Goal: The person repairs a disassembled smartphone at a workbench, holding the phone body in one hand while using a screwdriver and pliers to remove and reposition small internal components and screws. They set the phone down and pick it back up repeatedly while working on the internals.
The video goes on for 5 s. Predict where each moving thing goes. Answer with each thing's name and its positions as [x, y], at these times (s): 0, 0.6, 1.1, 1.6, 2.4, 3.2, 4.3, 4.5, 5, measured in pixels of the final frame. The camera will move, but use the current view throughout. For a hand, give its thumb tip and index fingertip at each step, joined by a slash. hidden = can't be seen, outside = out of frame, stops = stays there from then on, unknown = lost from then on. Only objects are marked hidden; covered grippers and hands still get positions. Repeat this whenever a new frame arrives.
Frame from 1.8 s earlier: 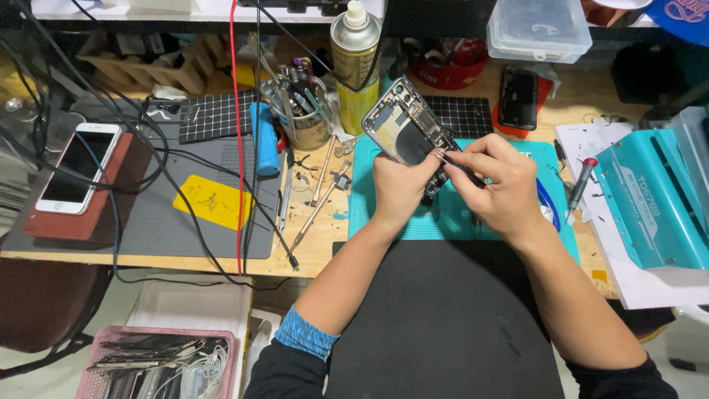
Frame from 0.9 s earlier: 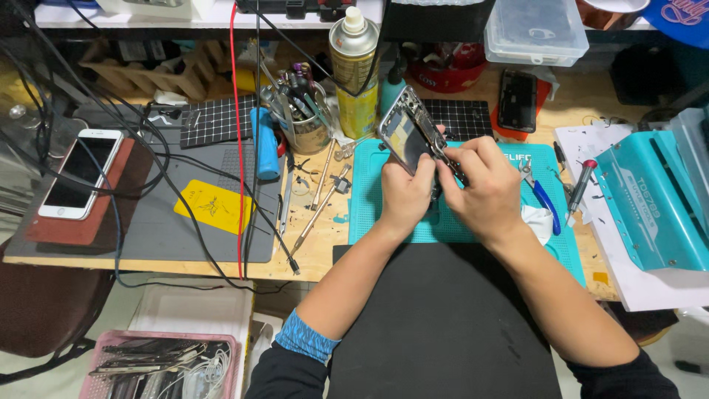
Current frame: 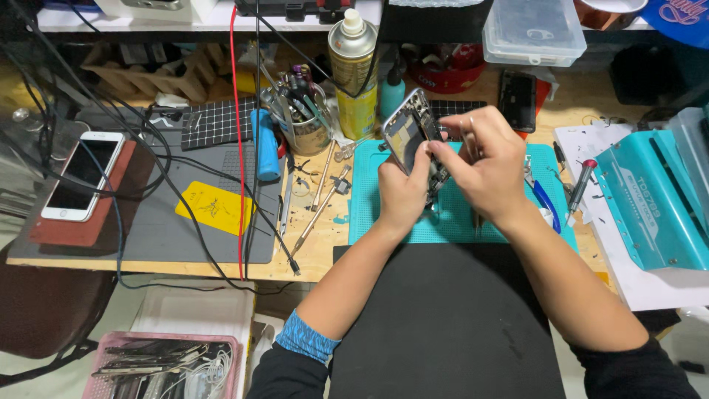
opened smartphone housing: [418, 142] [431, 158] [428, 156] [436, 160] [436, 161] [436, 160] [426, 156] [416, 154] [424, 154]
narrow phone logic board: [431, 131] [449, 150] [443, 146] [453, 153] [455, 150] [455, 149] [443, 146] [428, 145] [433, 146]
black curved tweezers: [470, 142] [473, 134] [466, 157] [478, 135] [508, 131] [490, 142] [485, 159] [480, 161] [472, 155]
left hand: [426, 145]/[435, 137] [438, 152]/[447, 155] [434, 148]/[439, 156] [445, 160]/[451, 156] [446, 156]/[459, 152] [447, 158]/[456, 158] [437, 155]/[452, 149] [382, 131]/[438, 145] [404, 153]/[444, 151]
right hand: [434, 143]/[446, 124] [461, 141]/[456, 129] [455, 158]/[445, 151] [452, 137]/[463, 129] [492, 134]/[491, 111] [482, 146]/[487, 133] [479, 158]/[476, 143] [466, 164]/[463, 144] [462, 151]/[460, 136]

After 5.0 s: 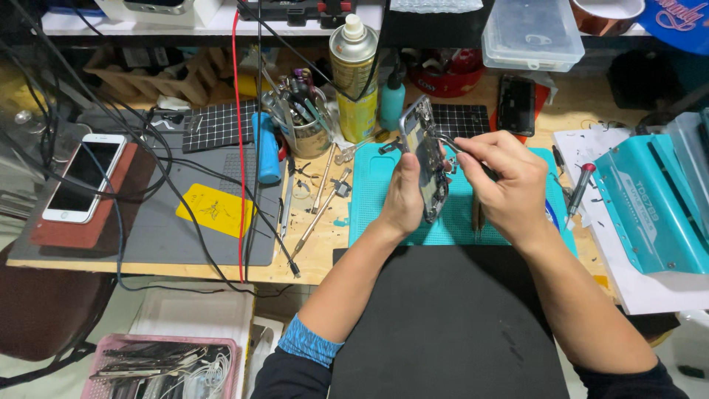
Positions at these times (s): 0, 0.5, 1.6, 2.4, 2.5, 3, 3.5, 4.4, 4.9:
opened smartphone housing: [424, 157] [427, 159] [425, 161] [418, 158] [418, 158] [417, 160] [412, 148] stops
black curved tweezers: [472, 158] [471, 160] [469, 163] [477, 153] [476, 153] [474, 149] [480, 173] stops
left hand: [404, 156]/[443, 155] [413, 160]/[444, 152] [416, 161]/[440, 154] [390, 150]/[438, 150] [389, 150]/[439, 150] [374, 139]/[446, 151] [370, 128]/[433, 130] [443, 171]/[435, 116] [445, 173]/[438, 120]
right hand: [462, 155]/[460, 139] [458, 157]/[456, 140] [455, 156]/[454, 148] [466, 148]/[466, 135] [464, 148]/[463, 136] [472, 153]/[471, 139] [470, 171]/[470, 160] [474, 174]/[474, 166] [475, 176]/[476, 169]

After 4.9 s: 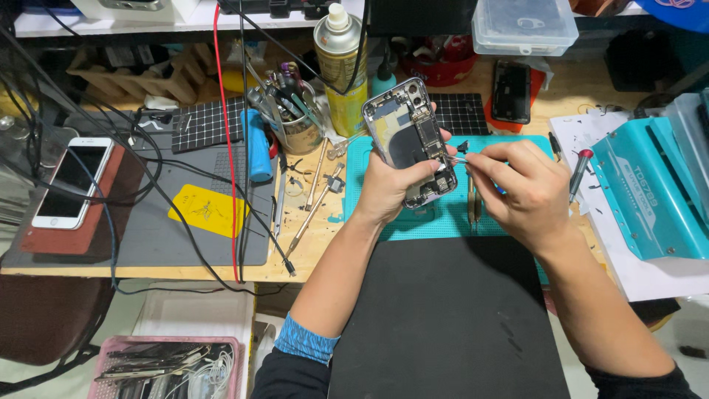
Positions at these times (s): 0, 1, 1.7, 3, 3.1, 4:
opened smartphone housing: [410, 143] [414, 147] [416, 148] [417, 144] [411, 144] [442, 185]
narrow phone logic board: [430, 136] [435, 141] [436, 143] [453, 153] [448, 150] [483, 190]
black curved tweezers: [476, 164] [472, 166] [473, 165] [476, 159] [464, 154] [497, 187]
left hand: [440, 164]/[432, 110] [425, 169]/[438, 114] [429, 164]/[439, 123] [433, 148]/[437, 139] [425, 146]/[428, 141] [437, 185]/[437, 138]
right hand: [471, 166]/[471, 159] [475, 170]/[472, 163] [477, 171]/[475, 164] [437, 162]/[447, 144] [431, 154]/[438, 143] [474, 206]/[496, 190]

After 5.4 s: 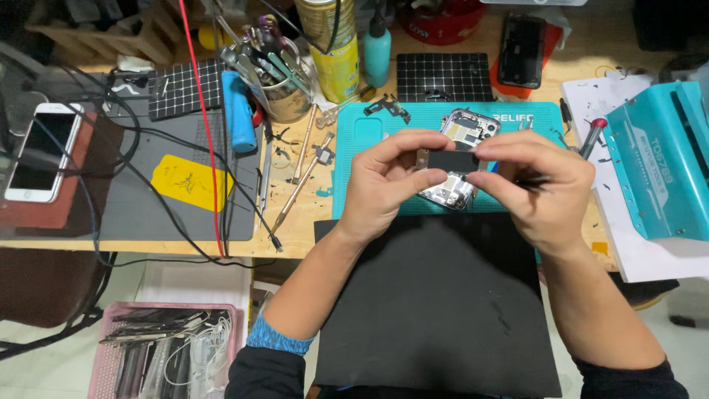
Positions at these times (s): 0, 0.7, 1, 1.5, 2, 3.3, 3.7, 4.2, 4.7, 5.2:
narrow phone logic board: [452, 162] [454, 185] [455, 187] [448, 175] [450, 177] [450, 172] [458, 169] [463, 169] [437, 114] [426, 121]
black curved tweezers: [533, 183] [543, 205] [546, 208] [541, 197] [542, 200] [526, 196] [547, 171] [552, 165] [512, 134] [514, 141]
left hand: [443, 180]/[442, 145] [434, 199]/[427, 165] [430, 198]/[424, 168] [424, 176]/[418, 157] [421, 177]/[420, 159] [430, 179]/[430, 154] [422, 167]/[429, 157] [422, 168]/[430, 159] [412, 109]/[418, 88] [425, 99]/[426, 93]
right hand: [475, 175]/[485, 155] [481, 199]/[496, 179] [484, 200]/[503, 175] [483, 181]/[488, 179] [484, 185]/[488, 183] [472, 193]/[477, 169] [491, 173]/[483, 163] [502, 168]/[487, 162] [470, 135]/[476, 120] [489, 137]/[494, 134]

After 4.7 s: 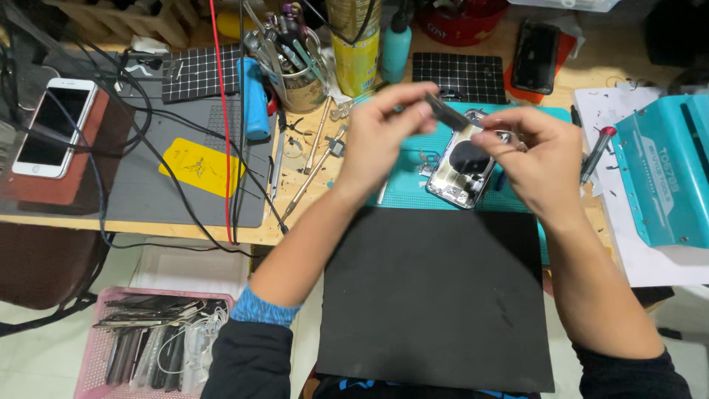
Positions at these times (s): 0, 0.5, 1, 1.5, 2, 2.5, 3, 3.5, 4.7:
opened smartphone housing: [468, 158] [468, 158] [469, 158] [483, 145] [462, 159] [455, 168] [447, 155] [439, 137] [440, 147]
narrow phone logic board: [449, 114] [434, 122] hidden hidden hidden hidden hidden hidden hidden
black curved tweezers: [521, 139] [521, 146] [502, 148] [546, 137] [550, 160] [543, 162] [523, 161] [522, 166] [477, 180]
left hand: [424, 108]/[431, 88] [434, 100]/[435, 95] [451, 139]/[447, 129] [478, 139]/[476, 113] [466, 153]/[472, 138] [463, 149]/[471, 141] [452, 137]/[458, 127] [443, 138]/[461, 125] [430, 131]/[452, 128]
right hand: [479, 137]/[486, 123] [497, 140]/[502, 138] [484, 156]/[504, 141] [506, 134]/[535, 130] [495, 152]/[504, 141] [487, 159]/[494, 149] [477, 159]/[478, 155] [480, 156]/[490, 132] [465, 174]/[464, 169]

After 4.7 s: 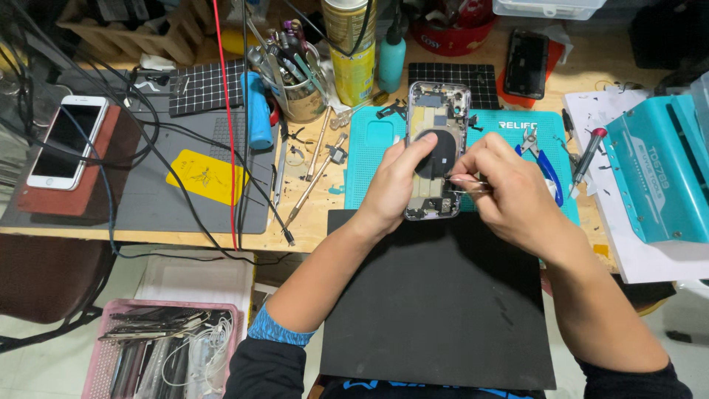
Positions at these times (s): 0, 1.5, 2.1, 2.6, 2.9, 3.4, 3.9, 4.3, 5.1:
opened smartphone housing: [435, 151] [419, 143] [421, 121] [428, 112] [410, 115] [407, 111] [391, 103] stops
black curved tweezers: [474, 184] [475, 194] [500, 149] [475, 158] hidden hidden hidden hidden hidden
gold precision screwdriver with blue cap: [475, 180] [475, 180] [475, 180] [475, 180] [475, 180] [473, 177] [490, 148] [482, 162] [475, 165]
left hand: [427, 138]/[448, 134] [383, 109]/[438, 115] [384, 93]/[447, 99] [399, 89]/[451, 100] [378, 91]/[433, 98] [372, 93]/[427, 91] [347, 104]/[419, 95] [345, 108]/[421, 102] [345, 109]/[422, 102]
right hand: [463, 178]/[462, 174] [445, 219]/[444, 176] [490, 161]/[506, 151] [463, 167]/[481, 167] [473, 162]/[491, 165] [464, 167]/[484, 171] [477, 158]/[496, 138] [469, 166]/[491, 161] [463, 169]/[484, 165]

